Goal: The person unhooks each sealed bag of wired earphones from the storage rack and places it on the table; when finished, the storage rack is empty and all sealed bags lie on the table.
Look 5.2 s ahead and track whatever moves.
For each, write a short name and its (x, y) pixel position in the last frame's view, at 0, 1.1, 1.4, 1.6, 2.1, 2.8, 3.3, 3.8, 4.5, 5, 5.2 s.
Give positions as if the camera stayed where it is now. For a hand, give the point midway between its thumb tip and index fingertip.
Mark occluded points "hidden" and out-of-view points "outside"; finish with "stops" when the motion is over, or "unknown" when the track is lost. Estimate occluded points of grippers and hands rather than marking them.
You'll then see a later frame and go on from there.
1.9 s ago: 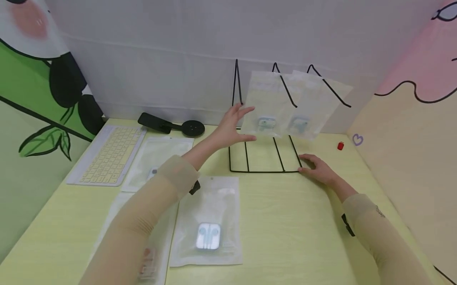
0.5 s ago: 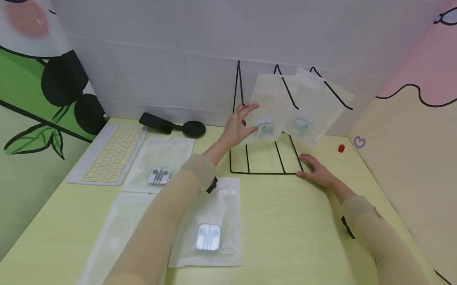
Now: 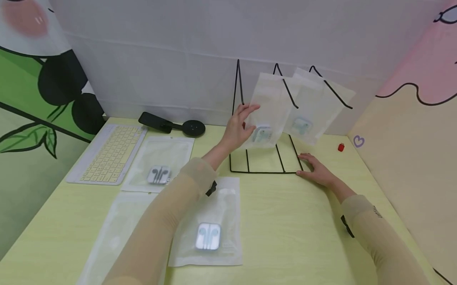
sealed bag of grey-blue earphones: (267, 111) (261, 111) (259, 112) (257, 111) (255, 113) (253, 117) (253, 121) (254, 124) (254, 127) (252, 129) (247, 130)
left hand: (250, 116) (242, 117) (238, 116) (235, 116) (234, 117) (232, 118) (231, 118) (231, 120) (231, 123) (229, 124) (225, 127)

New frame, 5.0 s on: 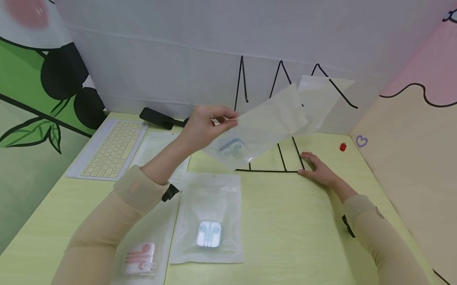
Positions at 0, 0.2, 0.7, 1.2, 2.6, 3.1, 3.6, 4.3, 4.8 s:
sealed bag of grey-blue earphones: (256, 127) (250, 128) (232, 140) (223, 152) (273, 212) (267, 224) (265, 225) (270, 222) (273, 220)
sealed bag of light blue earphones: (208, 218) (208, 218) (208, 218) (208, 218) (208, 219) (207, 219) (204, 223) (203, 226) (203, 227)
left hand: (232, 122) (228, 125) (217, 132) (214, 145) (251, 195) (241, 205) (235, 209) (239, 216) (238, 217)

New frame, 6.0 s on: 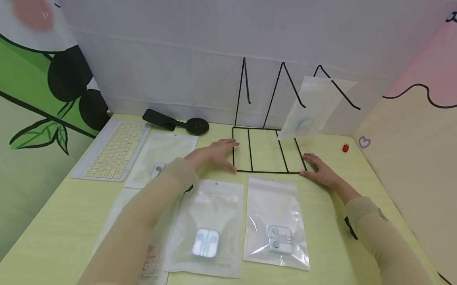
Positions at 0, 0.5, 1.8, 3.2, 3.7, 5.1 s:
sealed bag of light blue earphones: (313, 108) (313, 108) (313, 108) (315, 112) (316, 109) (328, 126)
right hand: (294, 164) (294, 164) (321, 141) (327, 107) (321, 115) (336, 124)

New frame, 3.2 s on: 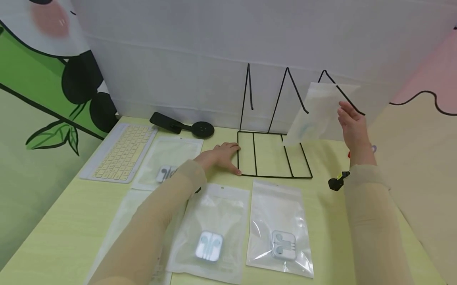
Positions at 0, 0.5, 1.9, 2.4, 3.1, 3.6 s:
sealed bag of light blue earphones: (319, 113) (319, 110) (332, 127) (339, 131) (351, 138) (355, 146)
right hand: (331, 107) (325, 116) (340, 124) (350, 126) (367, 131) (371, 137)

